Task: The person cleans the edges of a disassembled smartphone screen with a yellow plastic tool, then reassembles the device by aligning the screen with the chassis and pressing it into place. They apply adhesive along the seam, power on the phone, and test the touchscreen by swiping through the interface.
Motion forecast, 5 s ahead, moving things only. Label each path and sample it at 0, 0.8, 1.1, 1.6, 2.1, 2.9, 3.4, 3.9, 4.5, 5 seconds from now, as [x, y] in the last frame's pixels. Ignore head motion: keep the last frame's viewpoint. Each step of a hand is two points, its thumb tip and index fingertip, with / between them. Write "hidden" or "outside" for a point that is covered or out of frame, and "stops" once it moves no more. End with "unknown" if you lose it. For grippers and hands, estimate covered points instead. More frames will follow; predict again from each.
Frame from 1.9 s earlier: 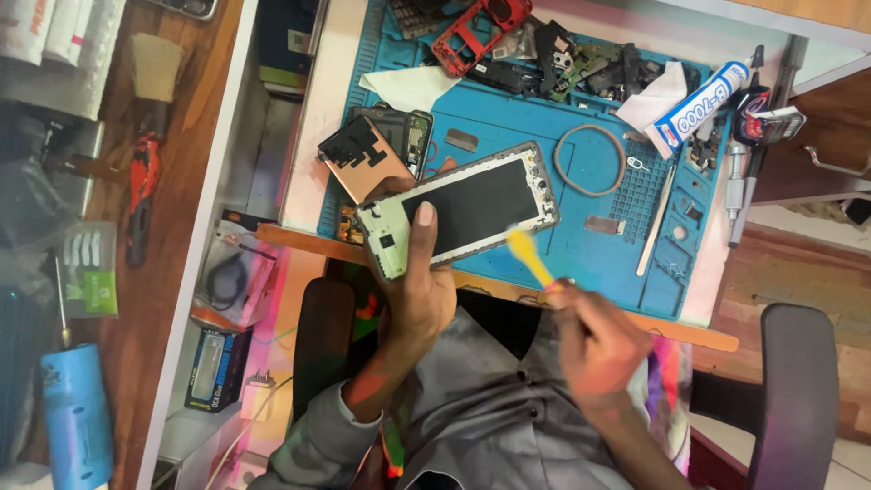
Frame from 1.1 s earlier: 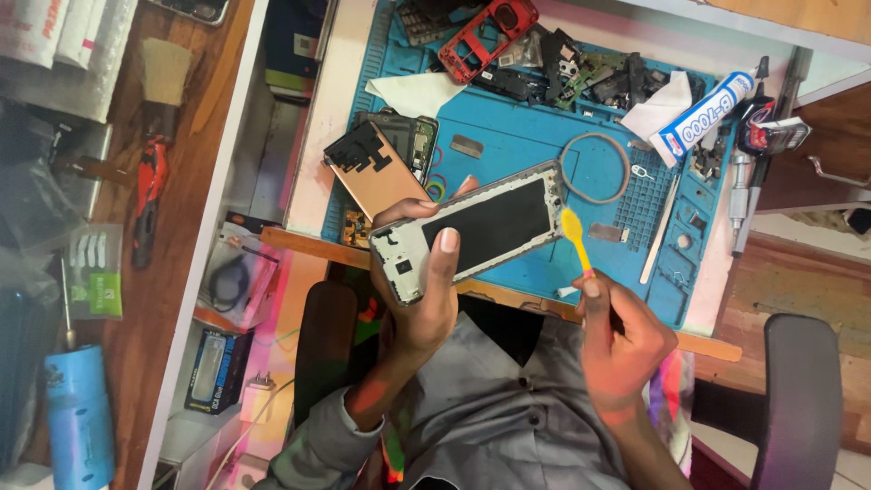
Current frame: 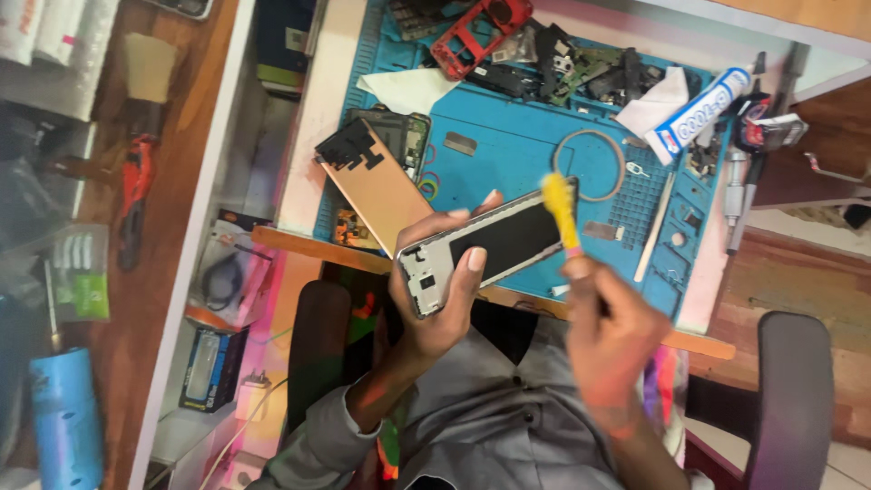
white and black phone frame: [490, 242] [494, 217] [490, 213] [475, 208] [477, 212] [523, 235] [566, 297] [590, 315] [598, 354] [604, 358]
yellow and pink toothbrush: [572, 245] [470, 292] [517, 282] [567, 265] [617, 241] [705, 222] [749, 186] stops
left hand: [478, 255]/[460, 218] [372, 238]/[441, 177] [383, 212]/[429, 203] [379, 217]/[415, 205] [370, 216]/[407, 201] [386, 223]/[456, 175] [395, 266]/[469, 209] [411, 305]/[499, 258] [562, 358]/[560, 288] [567, 368]/[566, 301]
right hand: [579, 263]/[570, 260] [488, 309]/[496, 294] [545, 291]/[538, 280] [589, 273]/[581, 273] [627, 254]/[619, 255] [732, 224]/[712, 235] [643, 323]/[646, 264] [680, 374]/[660, 297] [680, 342]/[670, 308] [691, 347]/[671, 314]

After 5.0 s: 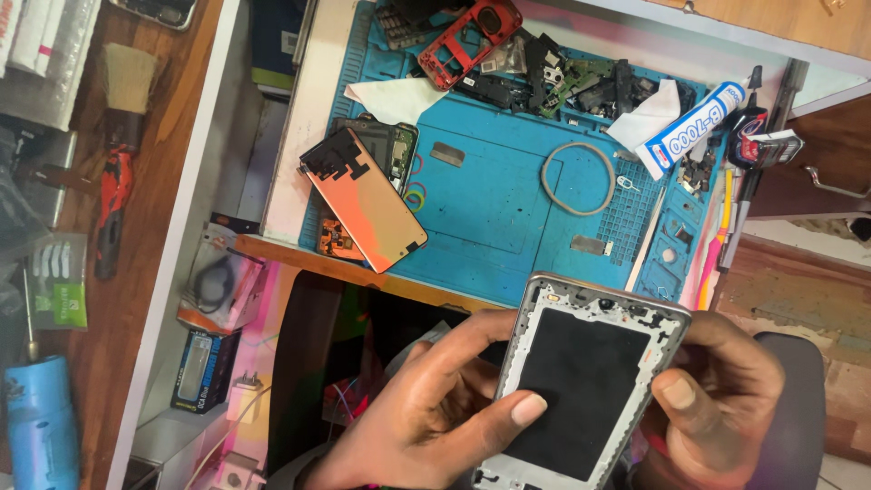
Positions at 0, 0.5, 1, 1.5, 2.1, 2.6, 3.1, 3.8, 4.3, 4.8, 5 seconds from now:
white and black phone frame: [578, 388] [582, 390] [583, 382] [514, 273] [545, 177] [493, 130] [491, 129] [493, 125] [485, 128] stops
copper-backed phone screen: [363, 199] [363, 199] [363, 199] [363, 199] [363, 199] [369, 200] [375, 208] [381, 185] [341, 172] [310, 180] [303, 200]
left hand: [534, 404]/[541, 330] [533, 413]/[542, 336] [498, 368]/[525, 321] [479, 242]/[507, 211] [463, 239]/[435, 172] [367, 259]/[393, 192] [374, 250]/[411, 202] [354, 182]/[359, 151] [327, 165]/[283, 141] [252, 135]/[252, 111] [240, 150]/[251, 128]
right hand: [670, 380]/[655, 340] [668, 373]/[651, 340] [712, 304]/[676, 294] [629, 248]/[635, 219] [594, 218]/[590, 181] [540, 124]/[527, 107] [538, 122]/[530, 100] [550, 183]/[543, 87] [542, 185]/[537, 100] [469, 201]/[486, 146] [415, 237]/[414, 196]

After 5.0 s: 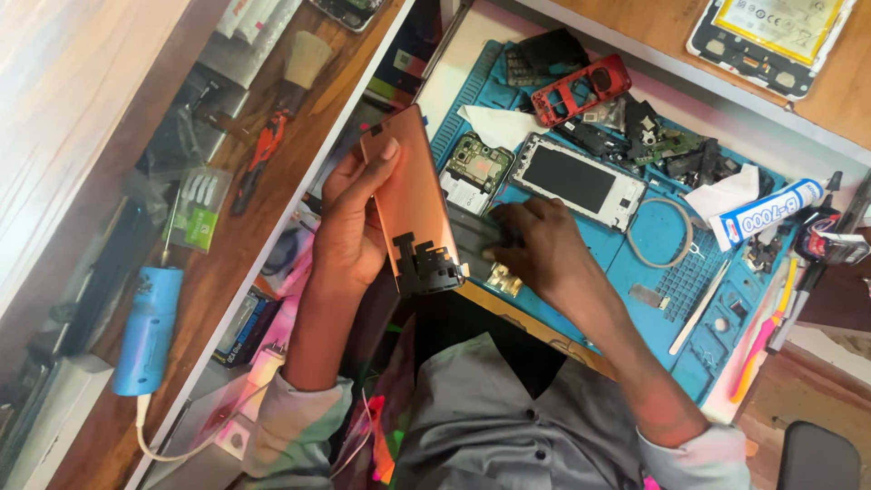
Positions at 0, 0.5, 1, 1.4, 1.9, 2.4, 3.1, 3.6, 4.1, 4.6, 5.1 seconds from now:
copper-backed phone screen: [412, 201] [391, 238] [413, 248] [454, 249] [535, 255] [534, 272] [552, 271] [594, 289] [633, 313] [638, 320] [610, 325]
black phone screen with orange flex board: [471, 241] [504, 181] [465, 191] [485, 196] stops
thin grey tape ring: [659, 233] [659, 233] [659, 233] [659, 233] [662, 247] [712, 259] [794, 201] [790, 208] stops
left hand: [386, 150]/[390, 134] [361, 189]/[373, 176] [383, 199]/[391, 183] [442, 193]/[446, 175] [535, 198]/[531, 179] [536, 221]/[541, 208] [551, 225]/[545, 207] [606, 250]/[581, 204] [626, 257]/[622, 238] [507, 277]/[498, 272] [570, 262]/[571, 259]
right hand: [491, 256]/[498, 221] [517, 203]/[520, 193] [466, 229]/[493, 212] [484, 237]/[500, 226] [676, 294]/[671, 270] [740, 289]/[745, 276] [764, 236]/[773, 232] [642, 281]/[604, 252] [697, 315]/[603, 285] [718, 337]/[609, 271] [684, 344]/[581, 284]

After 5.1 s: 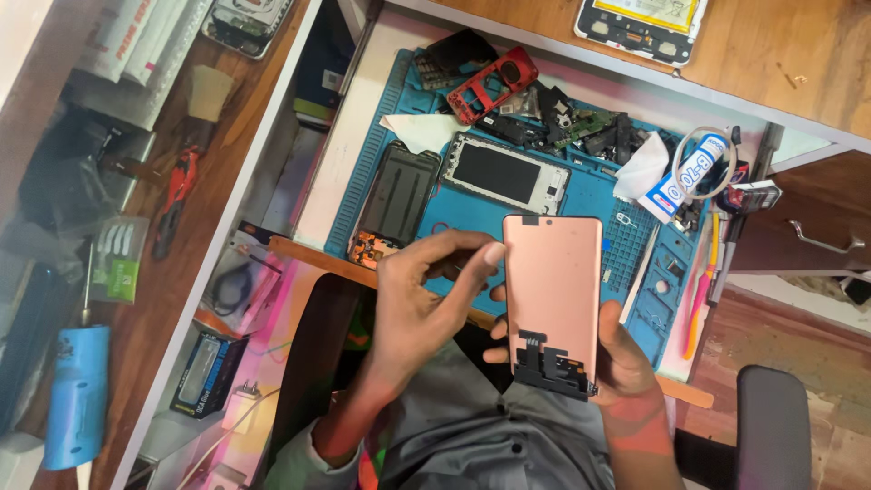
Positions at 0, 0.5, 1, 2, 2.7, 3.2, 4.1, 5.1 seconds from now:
copper-backed phone screen: [553, 304] [556, 303] [550, 253] [548, 262] [546, 260] [528, 271] [517, 269] [536, 275]
clear protective film: hidden hidden hidden [551, 249] [550, 245] [539, 244] [533, 231] [544, 231]
left hand: [497, 249]/[499, 246] [514, 253]/[504, 225] [563, 273]/[554, 253] [550, 264]/[544, 263] [545, 275]/[543, 272] [545, 271]/[536, 260] [533, 260]/[534, 243] [528, 271]/[540, 263]
right hand: [621, 309]/[525, 269] [619, 315]/[536, 270] [557, 327]/[553, 261] [558, 312]/[548, 246] [565, 301]/[548, 234] [571, 287]/[550, 245] [544, 257]/[550, 242] [552, 230]/[578, 232]

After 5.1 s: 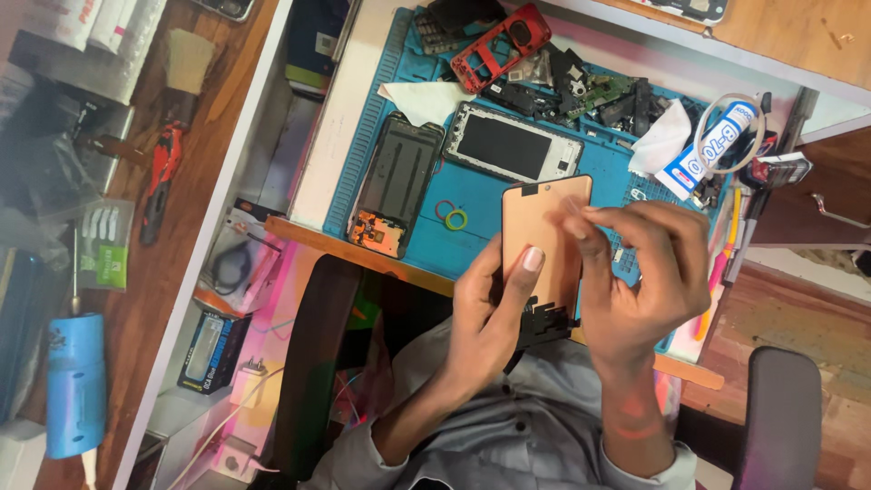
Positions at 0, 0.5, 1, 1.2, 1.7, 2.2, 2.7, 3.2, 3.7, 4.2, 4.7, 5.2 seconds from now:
copper-backed phone screen: [544, 259] [533, 256] [529, 256] [529, 257] [535, 258] [532, 260] [512, 254] [503, 235] [502, 224] [495, 214] [488, 212] [513, 231]
clear protective film: [555, 212] [540, 210] [532, 223] [532, 233] [540, 252] [534, 252] [510, 253] [510, 260] [509, 278] [501, 291] [500, 295] [523, 262]
left hand: [536, 254]/[548, 244] [521, 245]/[532, 219] [516, 241]/[532, 220] [511, 239]/[530, 217] [518, 239]/[536, 221] [471, 215]/[560, 196] [455, 196]/[555, 201] [446, 170]/[530, 162] [441, 164]/[526, 163] [443, 155]/[515, 145] [428, 156]/[500, 138] [467, 177]/[543, 168]
right hand: [564, 210]/[593, 214] [556, 221]/[563, 212] [555, 228]/[559, 230] [554, 235]/[560, 236] [568, 266]/[574, 262] [564, 261]/[571, 257] [534, 263]/[542, 262] [544, 264]/[549, 273] [558, 281]/[556, 295] [547, 297]/[553, 315] [546, 304]/[542, 320] [594, 262]/[601, 261]

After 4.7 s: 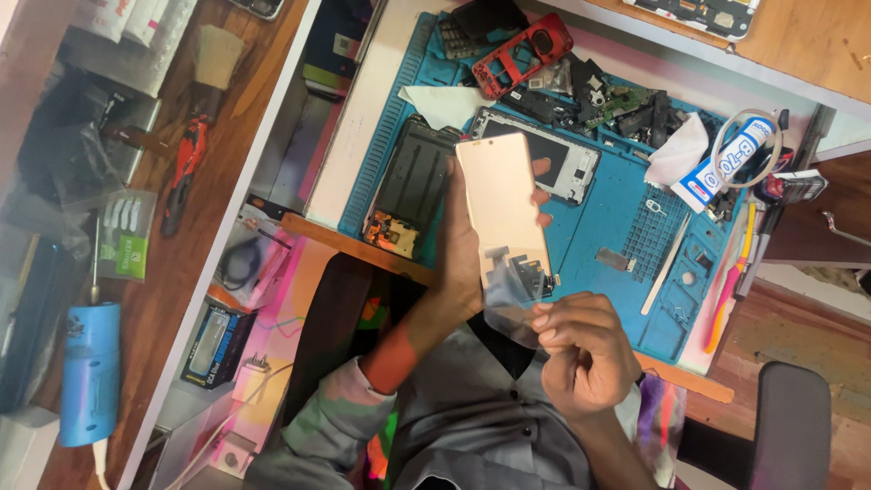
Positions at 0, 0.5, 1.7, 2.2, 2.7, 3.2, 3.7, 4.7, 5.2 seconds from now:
copper-backed phone screen: [504, 218] [529, 238] [503, 219] [490, 199] [489, 206] [489, 206] [482, 193] [447, 185] [459, 195]
clear protective film: [514, 302] [540, 270] [516, 252] [483, 263] [486, 271] [487, 272] [471, 306] hidden hidden
left hand: [447, 160]/[519, 145] [486, 183]/[561, 176] [502, 151]/[542, 180] [461, 133]/[517, 147] [447, 132]/[515, 140] [443, 138]/[511, 135] [430, 147]/[499, 128] [392, 131]/[462, 111] [407, 134]/[477, 117]
right hand: [561, 313]/[557, 329] [613, 273]/[619, 272] [570, 255]/[548, 242] [518, 311]/[499, 282] [498, 336]/[479, 296] [495, 333]/[474, 296] [477, 379]/[452, 329] unknown

